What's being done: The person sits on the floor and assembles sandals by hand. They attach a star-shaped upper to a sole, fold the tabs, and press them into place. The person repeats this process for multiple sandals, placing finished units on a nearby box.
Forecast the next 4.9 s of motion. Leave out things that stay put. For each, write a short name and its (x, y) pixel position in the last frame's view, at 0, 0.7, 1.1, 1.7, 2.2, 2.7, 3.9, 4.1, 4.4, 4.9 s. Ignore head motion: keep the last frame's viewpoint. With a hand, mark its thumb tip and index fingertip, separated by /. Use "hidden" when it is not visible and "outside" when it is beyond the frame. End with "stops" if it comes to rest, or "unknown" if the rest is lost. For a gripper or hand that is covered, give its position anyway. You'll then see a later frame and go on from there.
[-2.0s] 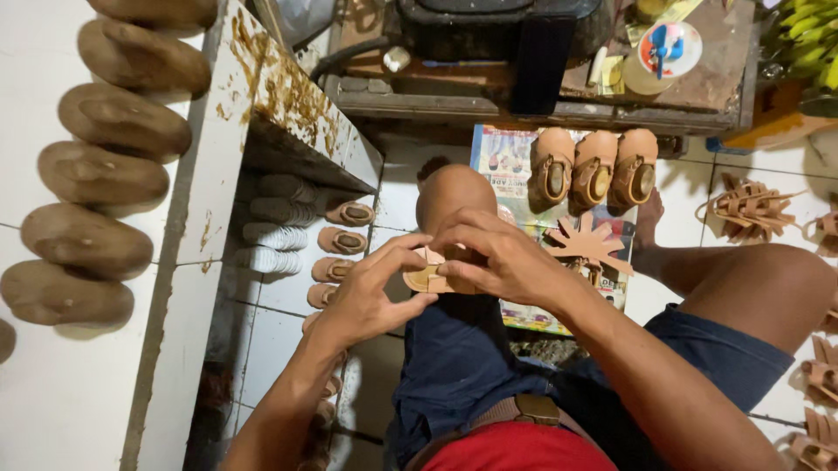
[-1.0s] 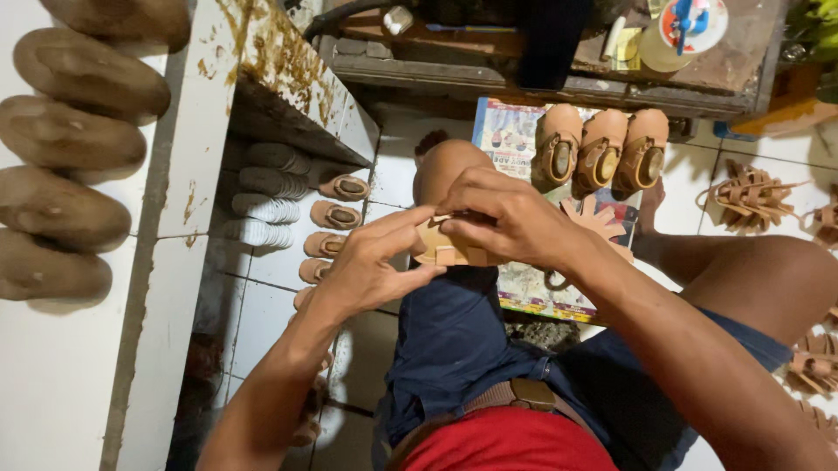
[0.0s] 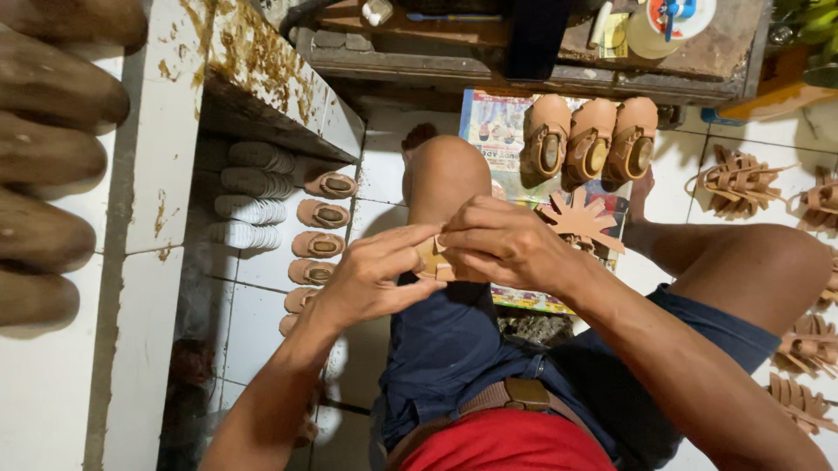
tan sandal on a last: (448, 259) (478, 195) (541, 210) (528, 222) (489, 221) (470, 225) (510, 259) (513, 248) (524, 259) (522, 269)
left hand: (435, 283)/(412, 268) (467, 251)/(421, 233) (532, 260)/(514, 175) (524, 267)/(510, 191) (484, 227)/(489, 185) (467, 216)/(477, 196) (432, 222)/(468, 183) (470, 212)/(546, 213) (493, 215)/(559, 220) (502, 232)/(562, 249)
right hand: (459, 259)/(444, 242) (555, 237)/(564, 188) (562, 256)/(564, 203) (552, 260)/(552, 205) (525, 224)/(515, 186) (502, 209)/(484, 181) (540, 295)/(548, 281) (548, 333)/(570, 308) (570, 316)/(584, 293) (548, 315)/(524, 324)

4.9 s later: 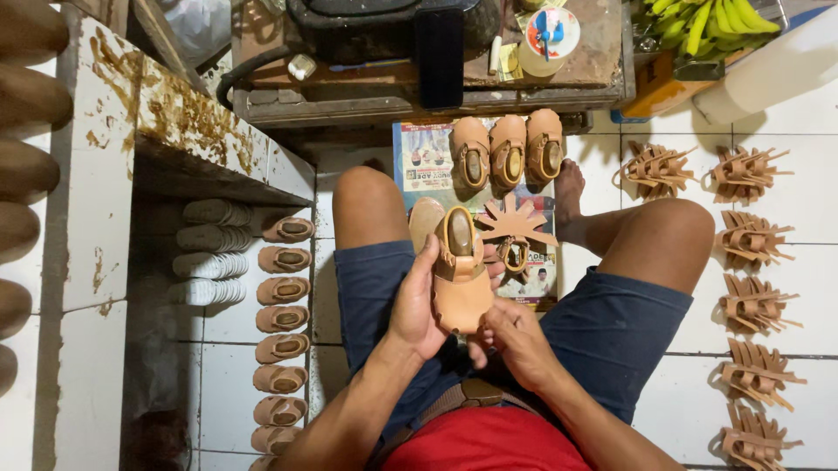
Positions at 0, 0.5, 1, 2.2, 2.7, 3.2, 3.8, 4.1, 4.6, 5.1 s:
tan sandal on a last: (461, 272) (477, 332) (435, 165) (446, 146) (446, 146) (446, 146) (442, 151) stops
brown wooden shoe last: (14, 305) (14, 305) (14, 305) (14, 305) (14, 305) (14, 305) (14, 305) (14, 305) (14, 305) outside
brown wooden shoe last: (8, 369) (8, 369) (8, 369) (8, 369) (8, 369) (8, 369) (8, 369) (8, 369) (8, 369) outside
left hand: (428, 238)/(485, 246) (462, 364)/(494, 279) (451, 158)/(438, 148) (540, 156)/(522, 126) (507, 146)/(483, 117) (513, 148)/(487, 112) (467, 146)/(426, 118) (426, 212)/(417, 193) (419, 211)/(394, 181) outside
right hand: (490, 310)/(471, 322) (493, 329)/(495, 341) (541, 241)/(527, 251) (548, 133)/(576, 108) (537, 143)/(576, 102) (536, 141)/(572, 107) (527, 141)/(577, 101) (528, 140)/(576, 99) (507, 165)/(522, 128) (489, 198)/(492, 174)

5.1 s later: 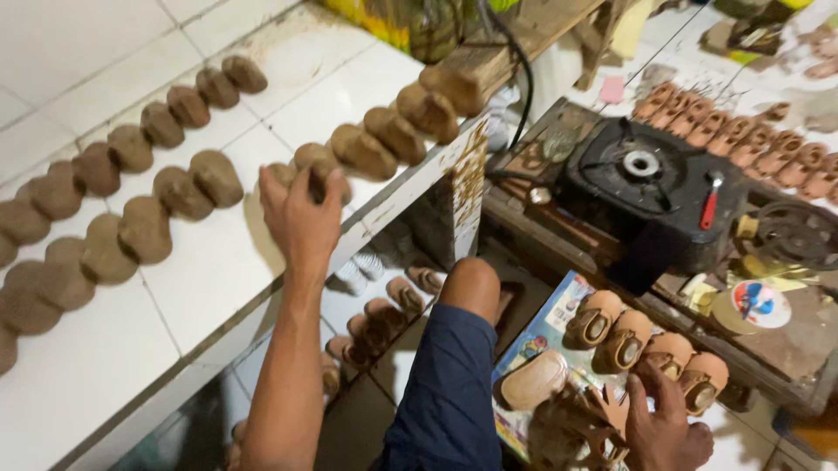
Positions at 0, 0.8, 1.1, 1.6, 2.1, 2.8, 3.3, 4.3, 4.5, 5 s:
brown wooden shoe last: (321, 167) (300, 186) (527, 362) outside (553, 406) outside outside (626, 398) (642, 403) (642, 415)
brown wooden shoe last: (279, 183) (264, 189) (514, 321) (555, 368) (575, 358) (641, 384) (688, 389) stops
tan insole: (533, 379) (533, 379) (533, 379) (533, 379) (533, 379) (533, 379) (535, 372) (623, 357) (636, 359) (640, 374)
left hand: (331, 177)/(302, 167) (287, 198)/(279, 196) (483, 373)/(483, 350) (506, 388)/(511, 373) (507, 383)/(515, 371) (554, 442)/(580, 421) (547, 353)/(551, 335) (622, 435)/(609, 370) (660, 458)/(626, 353) outside/(640, 362)
right hand: (629, 374)/(643, 359) (575, 379)/(577, 364) (563, 410)/(541, 370) (599, 457)/(576, 449) (559, 372)/(561, 374) outside outside/(609, 462) (614, 422)/(669, 400) (612, 440)/(687, 424) outside/(674, 457)

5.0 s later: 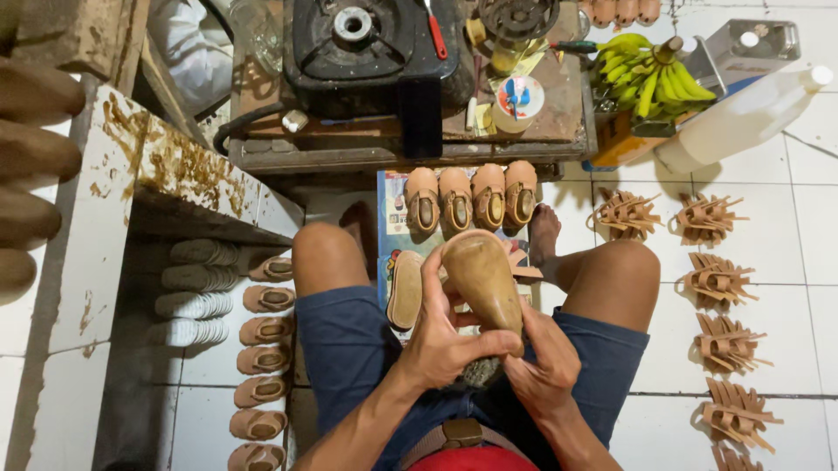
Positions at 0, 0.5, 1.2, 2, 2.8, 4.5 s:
brown wooden shoe last: (484, 284) (463, 261) (521, 359) (429, 314) (514, 325) (403, 266)
tan insole: (469, 241) hidden hidden (468, 313) hidden (449, 272)
star-shaped tan sandal upper: (519, 262) (519, 262) (519, 262) (519, 262) (509, 257) (486, 266)
left hand: (509, 342)/(455, 244) (486, 289)/(441, 228) (526, 436)/(509, 300) (438, 354)/(398, 272) (511, 366)/(531, 300) (409, 279)/(383, 231)
right hand: (504, 332)/(523, 297) (472, 326)/(505, 282) (572, 337)/(515, 310) (528, 305)/(528, 299) (528, 250)/(526, 251) (423, 410)/(420, 386)

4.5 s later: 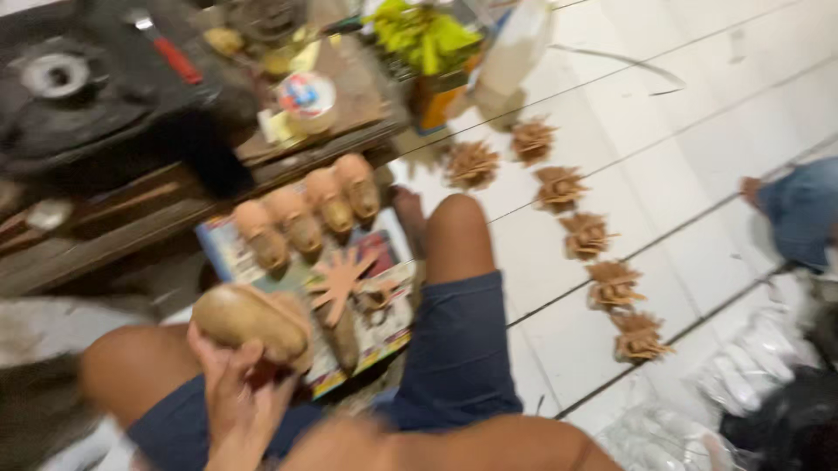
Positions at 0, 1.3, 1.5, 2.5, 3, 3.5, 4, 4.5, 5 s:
brown wooden shoe last: (249, 326) (337, 302) (341, 299) (343, 302) (313, 289) (281, 306) (308, 342) (319, 359) (350, 428)
tan insole: (285, 318) (304, 255) (308, 249) (310, 251) hidden hidden hidden hidden hidden
star-shaped tan sandal upper: (340, 281) hidden hidden hidden hidden (382, 258) (301, 309) (323, 313) (363, 373)
left hand: (257, 339)/(210, 299) (366, 390)/(274, 272) (371, 386)/(277, 269) (370, 371)/(287, 262) (336, 333)/(264, 250) (310, 325)/(249, 274) (321, 348)/(336, 329) (352, 373)/(342, 333) (377, 450)/(352, 360)
right hand: outside (382, 336)/(397, 291) (381, 333)/(397, 285) (390, 332)/(401, 292) (366, 334)/(373, 280) (428, 290)/(430, 291) (345, 358)/(352, 352) (356, 375)/(387, 325) (376, 388)/(382, 376)

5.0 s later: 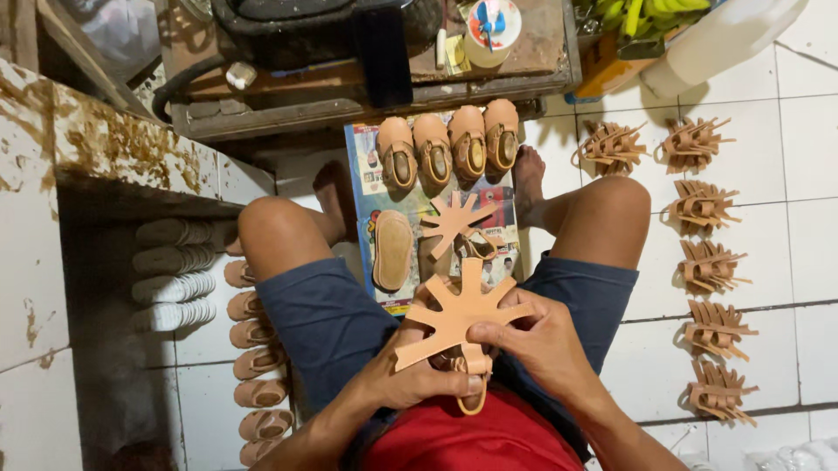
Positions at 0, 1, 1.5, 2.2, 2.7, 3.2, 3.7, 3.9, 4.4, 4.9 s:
brown wooden shoe last: (452, 353) (457, 418) (465, 414) (464, 416) (463, 415) (463, 416) (445, 437) (442, 438) (440, 436) (428, 452)
star-shaped tan sandal upper: (465, 311) (459, 389) (460, 382) (457, 383) (457, 383) (458, 387) (432, 403) (424, 405) (416, 410) (401, 432)
left hand: (475, 382)/(466, 296) (459, 445)/(455, 363) (458, 412)/(448, 369) (453, 411)/(446, 369) (452, 415)/(446, 371) (452, 419)/(446, 370) (431, 434)/(422, 378) (421, 436)/(408, 378) (412, 437)/(398, 372) (390, 440)/(391, 390)
right hand: (479, 329)/(486, 322) (466, 406)/(467, 390) (468, 405)/(464, 383) (470, 404)/(458, 373) (470, 406)/(453, 370) (470, 412)/(450, 374) (474, 410)/(464, 395) (474, 406)/(465, 403) (471, 403)/(476, 415) (457, 429)/(446, 417)

